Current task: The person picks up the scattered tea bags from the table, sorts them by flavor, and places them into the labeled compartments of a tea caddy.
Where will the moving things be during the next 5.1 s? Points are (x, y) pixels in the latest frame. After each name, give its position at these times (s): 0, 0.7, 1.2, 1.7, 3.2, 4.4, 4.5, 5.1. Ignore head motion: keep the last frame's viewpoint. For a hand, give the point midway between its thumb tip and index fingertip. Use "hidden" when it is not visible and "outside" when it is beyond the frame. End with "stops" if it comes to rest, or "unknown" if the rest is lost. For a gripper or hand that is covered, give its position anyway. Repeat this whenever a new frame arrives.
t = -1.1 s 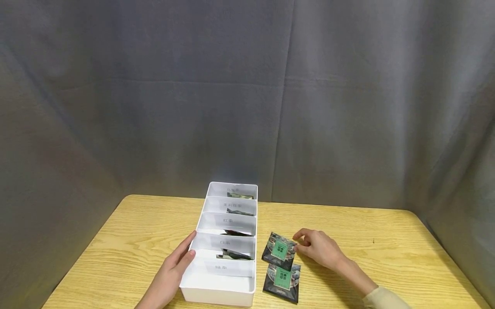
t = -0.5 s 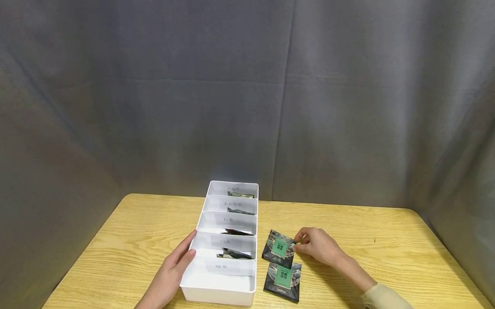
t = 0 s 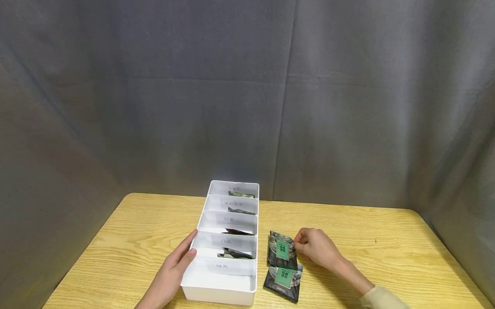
black tea bag packet with green label: (282, 251) (278, 239) (268, 238) (236, 257) (228, 284) (235, 286) stops
right hand: (294, 239) (293, 229) (287, 228) (257, 242) (247, 283) (289, 255) (291, 257) (297, 265)

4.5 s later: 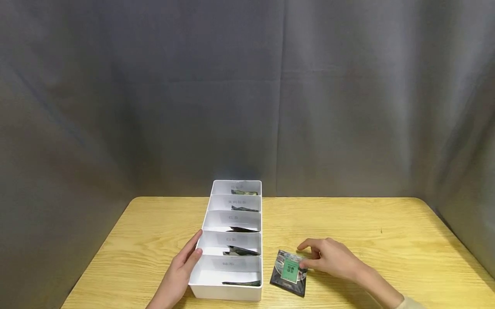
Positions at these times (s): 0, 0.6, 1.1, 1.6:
black tea bag packet with green label: (289, 273) (291, 270) (287, 260) (283, 243)
right hand: (296, 252) (303, 260) (301, 249) (299, 240)

